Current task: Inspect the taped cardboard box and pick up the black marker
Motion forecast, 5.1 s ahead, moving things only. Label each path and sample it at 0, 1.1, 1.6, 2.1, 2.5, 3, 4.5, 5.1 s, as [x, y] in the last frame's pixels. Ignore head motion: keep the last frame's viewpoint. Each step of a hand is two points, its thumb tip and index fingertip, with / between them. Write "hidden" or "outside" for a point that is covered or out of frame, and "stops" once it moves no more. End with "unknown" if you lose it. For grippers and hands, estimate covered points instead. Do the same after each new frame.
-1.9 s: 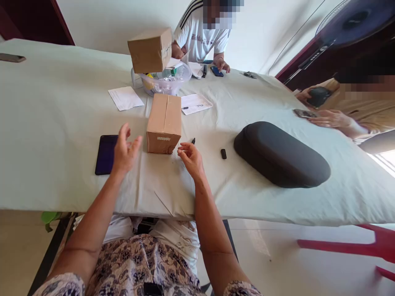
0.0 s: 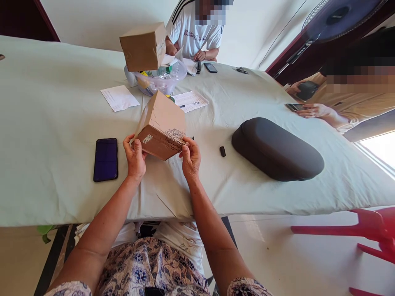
taped cardboard box with black scribbles: [160, 127] [168, 126] [163, 130] [162, 129] [168, 131] [157, 126] [171, 132] [176, 126]
left hand: [136, 140]/[134, 137] [149, 142]/[143, 143] [143, 139]/[143, 142] unknown
right hand: [184, 145]/[182, 139] [182, 147]/[185, 136] [185, 148]/[184, 146] [184, 148]/[183, 146] [171, 150]/[183, 149] [174, 152]/[178, 140] [196, 157]/[197, 144] [201, 150]/[197, 143]

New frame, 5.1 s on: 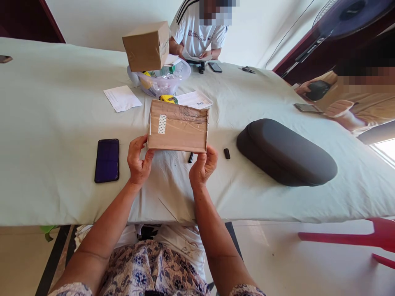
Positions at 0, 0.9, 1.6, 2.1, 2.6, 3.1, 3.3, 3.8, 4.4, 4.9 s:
taped cardboard box with black scribbles: [178, 127] [168, 121] [168, 119] [166, 118] [166, 116] [164, 116] [165, 115] [165, 116] [165, 114] [167, 130]
left hand: [154, 150]/[148, 136] [147, 146]/[146, 144] [146, 144]/[144, 141] [149, 142]/[144, 139] [155, 147]/[145, 139] [154, 148]/[144, 138] [160, 148]/[143, 136] [161, 148]/[141, 137] [144, 142]/[140, 135] [149, 144]/[142, 136]
right hand: [204, 152]/[199, 145] [185, 146]/[182, 144] [186, 148]/[182, 147] [185, 148]/[184, 144] [182, 150]/[184, 143] [178, 151]/[183, 142] [172, 150]/[182, 142] [172, 148]/[183, 143] [186, 146]/[183, 141] [190, 146]/[186, 139]

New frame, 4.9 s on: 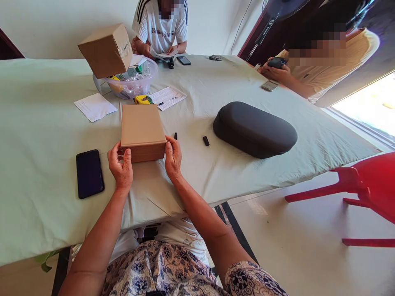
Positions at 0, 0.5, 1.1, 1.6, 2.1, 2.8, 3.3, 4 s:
left hand: [127, 150]/[120, 143] [145, 152]/[121, 141] [129, 150]/[119, 140] [132, 156]/[123, 142] [131, 156]/[127, 153] [145, 155]/[119, 142] [131, 161]/[122, 146] [131, 157]/[120, 143]
right hand: [168, 143]/[164, 138] [150, 149]/[164, 137] [165, 143]/[161, 135] [164, 144]/[161, 138] [162, 150]/[159, 143] [152, 152]/[164, 137] [173, 148]/[175, 140] [171, 147]/[175, 138]

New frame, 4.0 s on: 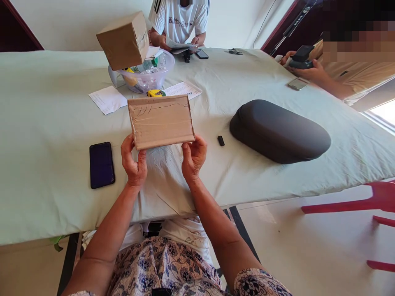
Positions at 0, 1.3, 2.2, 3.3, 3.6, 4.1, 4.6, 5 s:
taped cardboard box with black scribbles: [161, 123] [157, 119] [158, 114] [147, 112] [148, 110] [131, 105] [135, 104] [189, 83]
left hand: [143, 152]/[132, 136] [141, 146]/[134, 137] [145, 146]/[138, 134] [163, 154]/[135, 130] [159, 154]/[137, 130] [161, 155]/[137, 131] [164, 160]/[145, 134] [155, 153]/[141, 131]
right hand: [185, 144]/[189, 135] [176, 143]/[174, 140] [182, 139]/[180, 136] [166, 147]/[185, 124] [181, 140]/[190, 122] [163, 157]/[176, 126] [164, 159]/[169, 127] [199, 135]/[185, 124]

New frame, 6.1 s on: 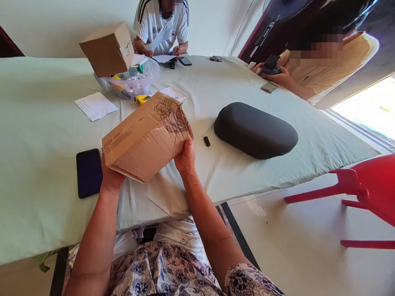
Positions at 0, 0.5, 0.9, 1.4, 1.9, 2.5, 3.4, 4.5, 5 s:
taped cardboard box with black scribbles: [147, 136] [145, 130] [145, 135] [147, 135] [136, 136] [142, 135] [148, 131] [150, 134] [151, 133]
black marker: [174, 140] [174, 140] [174, 140] [174, 140] [174, 140] [174, 140] hidden [191, 152] [149, 174]
right hand: [191, 138]/[185, 125] [168, 150]/[165, 131] [168, 145]/[167, 130] [168, 147]/[169, 133] [164, 150]/[163, 136] [163, 149]/[163, 138] [173, 144]/[168, 136] [183, 155]/[193, 146] [148, 175]/[148, 177]

